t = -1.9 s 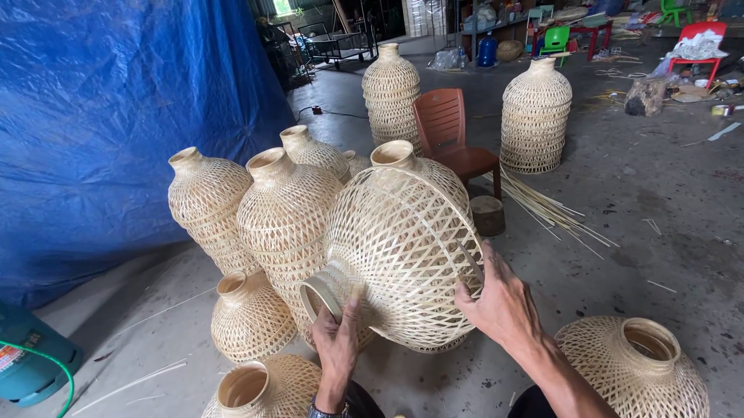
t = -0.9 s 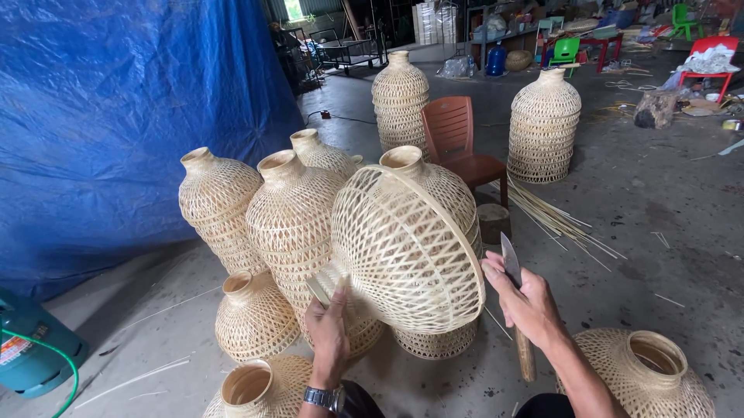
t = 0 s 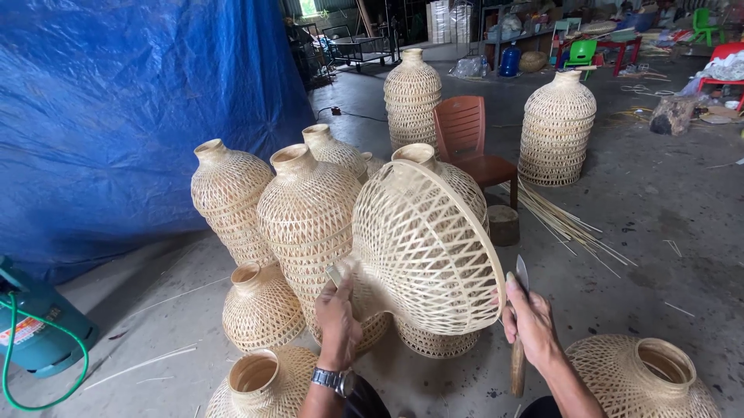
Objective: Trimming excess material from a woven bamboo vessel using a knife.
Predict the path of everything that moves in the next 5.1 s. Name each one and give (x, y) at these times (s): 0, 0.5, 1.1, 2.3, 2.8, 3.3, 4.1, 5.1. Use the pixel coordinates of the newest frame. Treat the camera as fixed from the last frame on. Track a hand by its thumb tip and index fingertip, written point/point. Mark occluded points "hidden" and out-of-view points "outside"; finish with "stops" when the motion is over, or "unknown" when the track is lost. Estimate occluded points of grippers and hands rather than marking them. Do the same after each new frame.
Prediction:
woven bamboo vessel: (421, 253) (424, 260) (416, 242) (410, 237) (420, 235) (416, 225) (416, 230) (416, 286)
wooden-handled knife: (520, 325) (540, 310) (532, 311) (531, 301) (536, 310) (543, 301) (535, 314) hidden
left hand: (345, 278)/(350, 276) (353, 289)/(356, 287) (341, 268)/(343, 259) (340, 275)/(340, 259) (344, 265)/(347, 251) (357, 270)/(362, 265) (340, 280)/(348, 274) (320, 344)/(325, 327)
right hand: (512, 282)/(493, 301) (518, 270)/(505, 259) (497, 289)/(505, 256) (502, 269)/(511, 247) (505, 284)/(500, 270) (512, 269)/(513, 248) (509, 295)/(506, 270) unknown

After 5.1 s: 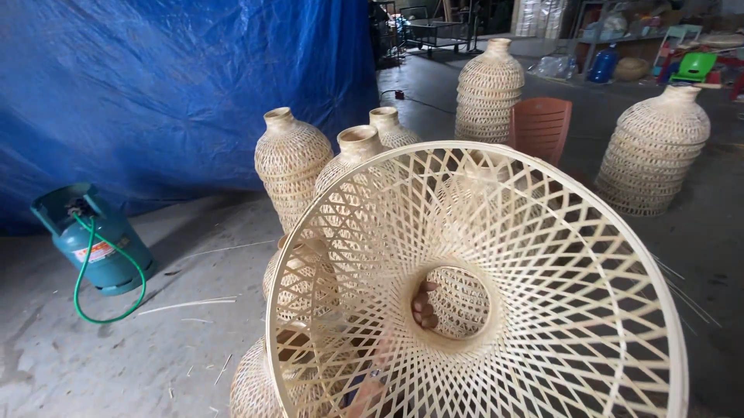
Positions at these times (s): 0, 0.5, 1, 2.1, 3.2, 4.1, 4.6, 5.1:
woven bamboo vessel: (471, 296) (474, 299) (480, 304) (540, 306) (534, 307) (552, 301) (514, 265) (498, 241)
wooden-handled knife: hidden hidden hidden (501, 343) hidden (712, 368) (662, 364) (615, 359)
left hand: (363, 332)/(369, 315) (338, 381)/(344, 363) (352, 409)/(357, 389) (398, 403)/(402, 380) (429, 299)/(433, 285) (443, 318)/(436, 306) (451, 323)/(435, 319) (465, 328)/(451, 334)

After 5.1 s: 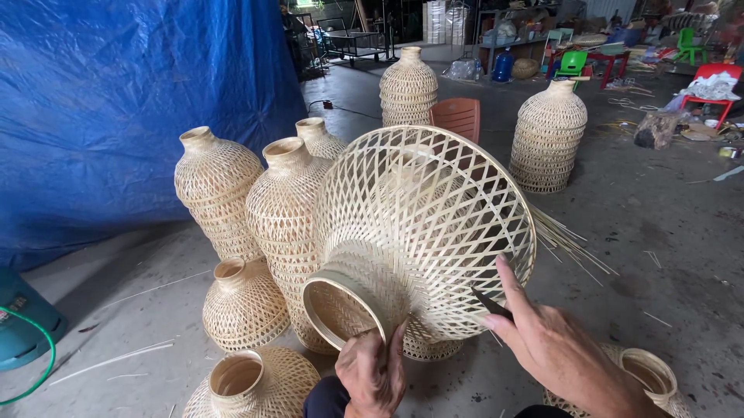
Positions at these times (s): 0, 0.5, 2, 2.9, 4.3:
woven bamboo vessel: (418, 238) (411, 250) (416, 255) (400, 252) (379, 232)
wooden-handled knife: (529, 327) hidden (529, 329) hidden (513, 316)
left hand: (400, 326)/(386, 335) (405, 331)/(387, 323) (372, 321)/(359, 322) (368, 321)/(354, 325) (372, 334)/(362, 321)
right hand: (488, 324)/(501, 255) (481, 320)/(478, 269) (493, 318)/(505, 257) (488, 309)/(488, 262) (479, 302)/(487, 253)

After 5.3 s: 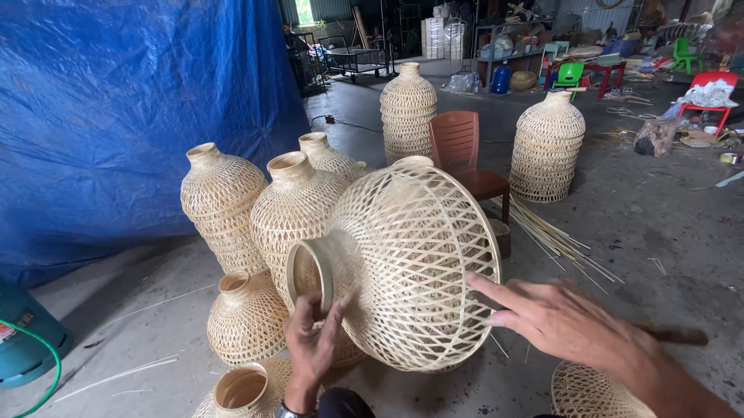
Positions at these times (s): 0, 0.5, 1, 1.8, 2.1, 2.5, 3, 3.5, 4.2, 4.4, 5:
woven bamboo vessel: (401, 267) (410, 280) (404, 281) (421, 261) (427, 256) (423, 247) (422, 247) (415, 242) (405, 246) (404, 246) (418, 268)
wooden-handled knife: (593, 319) (593, 305) (568, 323) (540, 327) (541, 313) (529, 333) (519, 331) (529, 329) (500, 331) (496, 324) (534, 323)
left hand: (338, 302)/(331, 304) (348, 285)/(340, 273) (335, 284)/(332, 278) (342, 296)/(339, 292) (354, 292)/(352, 279) (356, 293)/(355, 280) (358, 296)/(357, 283) (352, 297)/(349, 282) (348, 309)/(341, 292) (350, 312)/(344, 296) (346, 306)/(346, 294)
right hand: (495, 323)/(469, 267) (497, 329)/(449, 299) (502, 303)/(485, 266) (492, 290)/(494, 259) (487, 295)/(489, 260) (479, 326)/(462, 281) (467, 302)/(466, 294) (495, 294)/(494, 298) (458, 310)/(468, 256) (454, 305)/(462, 252) (519, 267)/(529, 233)

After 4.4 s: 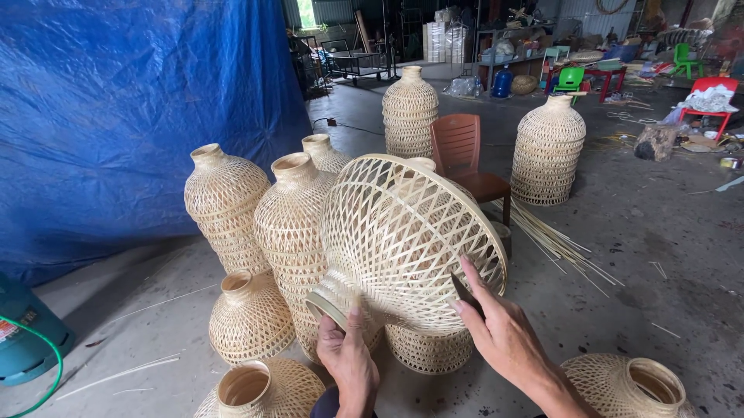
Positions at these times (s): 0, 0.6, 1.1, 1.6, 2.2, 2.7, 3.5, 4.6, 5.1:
woven bamboo vessel: (407, 247) (421, 270) (422, 274) (420, 272) (413, 269) (414, 267) (417, 245) (434, 239) (422, 239)
wooden-handled knife: (498, 325) (536, 324) (566, 323) (546, 332) (522, 343) (499, 340) (533, 302) (547, 298) (537, 381)
left hand: (353, 311)/(348, 297) (349, 307)/(349, 295) (349, 304)/(350, 292) (351, 298)/(352, 286) (341, 299)/(341, 290) (344, 300)/(343, 288) (353, 299)/(352, 282) (341, 267)/(349, 279) (344, 275)/(346, 261)
right hand: (456, 305)/(465, 254) (521, 269)/(530, 235) (533, 286)/(540, 263) (464, 288)/(498, 249) (484, 304)/(487, 295) (465, 309)/(467, 292) (495, 255)/(489, 252) (510, 257)/(505, 244) (523, 341)/(511, 336)

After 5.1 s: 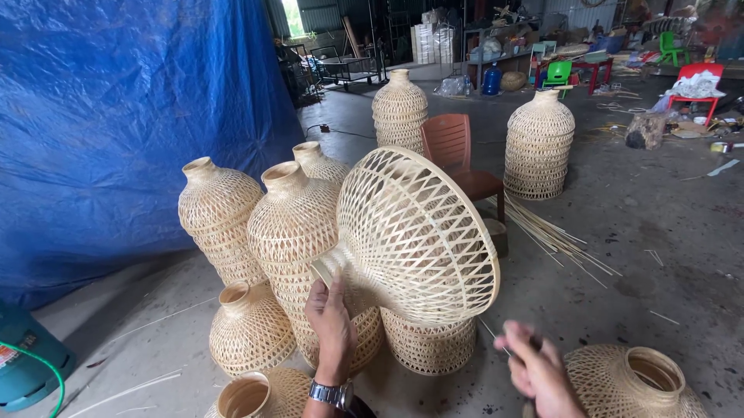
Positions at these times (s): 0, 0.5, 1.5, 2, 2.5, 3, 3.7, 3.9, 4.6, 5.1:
woven bamboo vessel: (410, 238) (405, 238) (433, 242) (444, 244) (443, 248) (430, 261) (420, 262) (419, 264) (407, 263) (416, 269)
wooden-handled knife: (532, 372) (515, 385) (560, 272) (575, 273) (564, 283) (566, 305) (549, 319) (548, 316) (571, 307) (588, 300)
left hand: (335, 278)/(337, 264) (339, 289)/(344, 281) (388, 311)/(377, 328) (398, 323)/(381, 337) (396, 300)/(386, 280) (394, 298)/(375, 270) (389, 299)/(378, 285) (388, 300)/(376, 282) (375, 299)/(349, 272) (383, 299)/(371, 287)
right hand: (517, 333)/(505, 329) (502, 378)/(487, 374) (533, 213)/(519, 230) (543, 232)/(538, 238) (535, 244)/(531, 252) (501, 288)/(491, 243) (462, 312)/(444, 259) (464, 309)/(436, 271) (539, 228)/(544, 197) (491, 307)/(458, 260)

